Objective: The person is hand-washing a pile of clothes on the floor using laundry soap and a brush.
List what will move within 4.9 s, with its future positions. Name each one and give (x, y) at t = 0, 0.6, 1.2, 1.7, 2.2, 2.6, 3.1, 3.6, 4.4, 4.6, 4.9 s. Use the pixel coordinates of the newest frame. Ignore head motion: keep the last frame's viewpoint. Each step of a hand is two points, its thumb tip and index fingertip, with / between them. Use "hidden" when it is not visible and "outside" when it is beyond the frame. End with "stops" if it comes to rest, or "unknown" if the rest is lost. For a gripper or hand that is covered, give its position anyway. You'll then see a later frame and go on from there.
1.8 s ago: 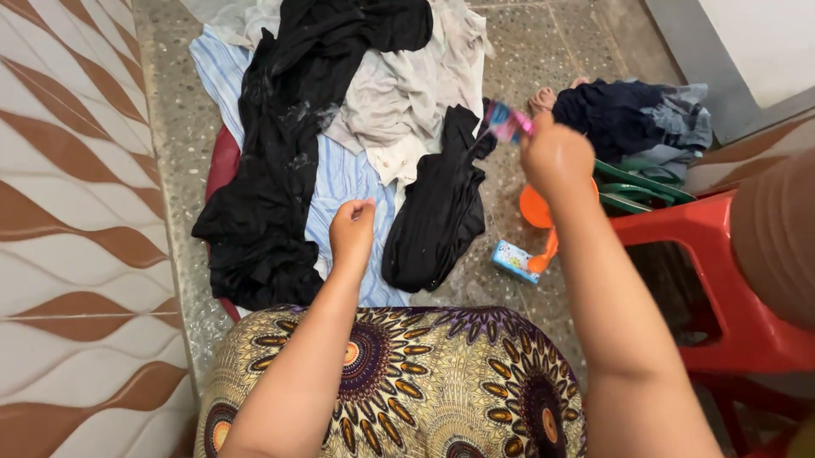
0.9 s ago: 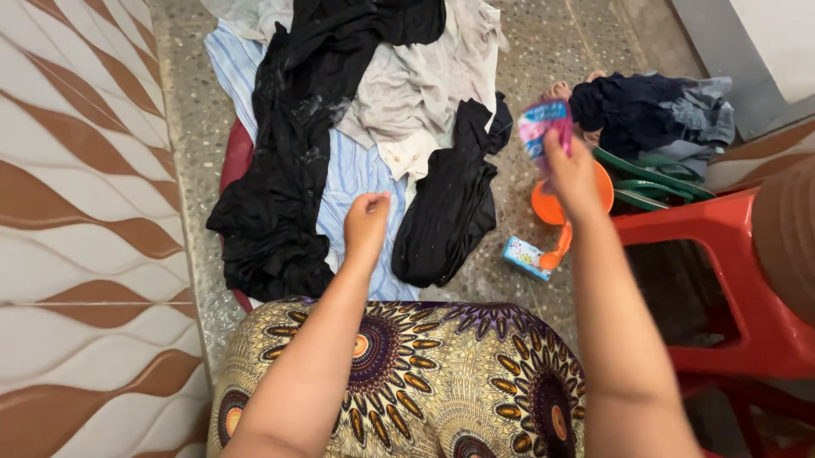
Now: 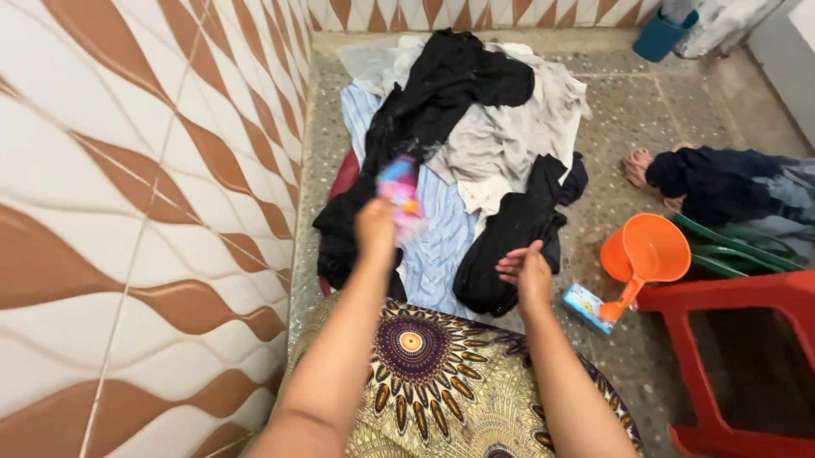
pink detergent pouch: (400, 197) (299, 215) (300, 218) stops
orange plastic dipper: (646, 253) (646, 253) (646, 253) (633, 243) (574, 225) (629, 235) stops
small black garment: (512, 239) (512, 239) (521, 231) (509, 239) (509, 239) (511, 248) (494, 230) (490, 241) (494, 249) (491, 246) (496, 240)
left hand: (388, 202)/(397, 209) (284, 215)/(300, 224) (309, 218)/(318, 219) (503, 264)/(487, 244) (518, 274)/(510, 238) (472, 307)/(479, 272) (447, 259)/(446, 249) (447, 279)/(422, 247) (460, 262)/(453, 230) (465, 252)/(454, 233) (465, 248)/(453, 223)
right hand: (538, 242)/(511, 255) (533, 240)/(513, 254) (466, 289)/(475, 273) (622, 258)/(613, 265) (574, 273)/(577, 267) (623, 254)/(613, 266) (536, 227)/(555, 213) (500, 207)/(499, 190) (457, 231)/(466, 238) (498, 212)/(507, 209) (465, 233)/(476, 235)

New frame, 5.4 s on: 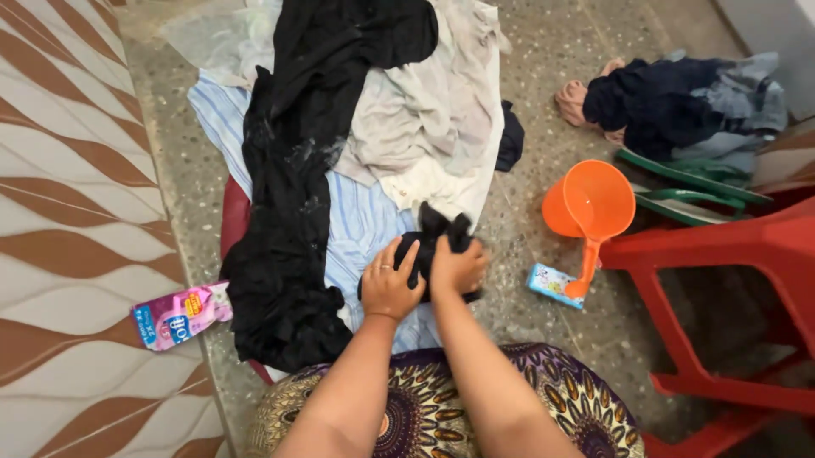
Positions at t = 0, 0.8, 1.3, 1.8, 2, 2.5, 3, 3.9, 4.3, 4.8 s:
small black garment: (430, 251) (432, 267) (420, 264) (425, 252) (410, 241) (411, 261) (414, 273) (409, 272) (410, 286) (409, 292)
left hand: (419, 274)/(412, 239) (441, 285)/(410, 231) (420, 256)/(408, 241) (418, 239)/(410, 252) (413, 252)/(398, 247) (405, 221)/(409, 243) (406, 241)/(394, 251) (404, 261)/(392, 238) (411, 256)/(407, 256) (407, 264)/(405, 263)
right hand: (449, 233)/(481, 238) (446, 225)/(458, 218) (438, 220)/(447, 221) (452, 235)/(439, 238) (426, 251)/(448, 232) (414, 224)/(420, 229) (421, 252)/(438, 246) (418, 270)/(427, 251) (417, 267)/(421, 263) (417, 329)/(431, 271)

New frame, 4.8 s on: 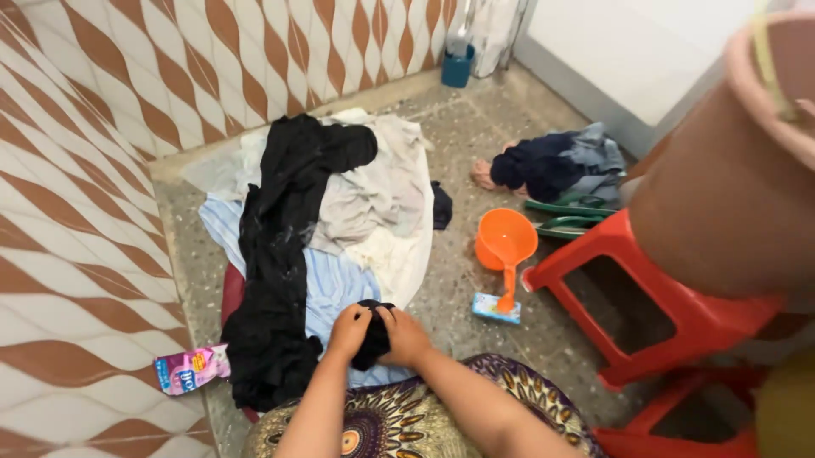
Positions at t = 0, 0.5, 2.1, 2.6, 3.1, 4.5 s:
small black garment: (372, 333) (461, 195) (572, 150) stops
long black garment: (280, 242) (280, 242) (291, 276) (346, 308) (308, 260) (268, 290)
light grey garment: (372, 197) (372, 197) (400, 341) hidden hidden (419, 327)
left hand: (366, 307)/(365, 308) (323, 302)/(325, 303) (324, 286)/(358, 286) (340, 288)/(351, 299) (240, 203)/(246, 206) (416, 233)/(419, 212)
right hand: (377, 355)/(380, 304) (482, 211)/(489, 181) (429, 442)/(432, 425) unknown

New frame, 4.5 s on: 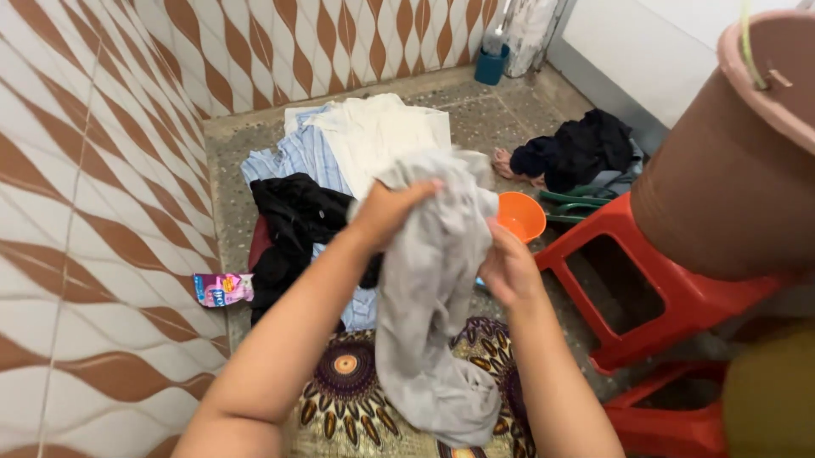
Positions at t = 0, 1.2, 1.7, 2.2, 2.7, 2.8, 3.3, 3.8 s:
light grey garment: (433, 286) hidden (400, 175) (395, 175) (373, 191) (369, 175) (345, 145) (329, 95)

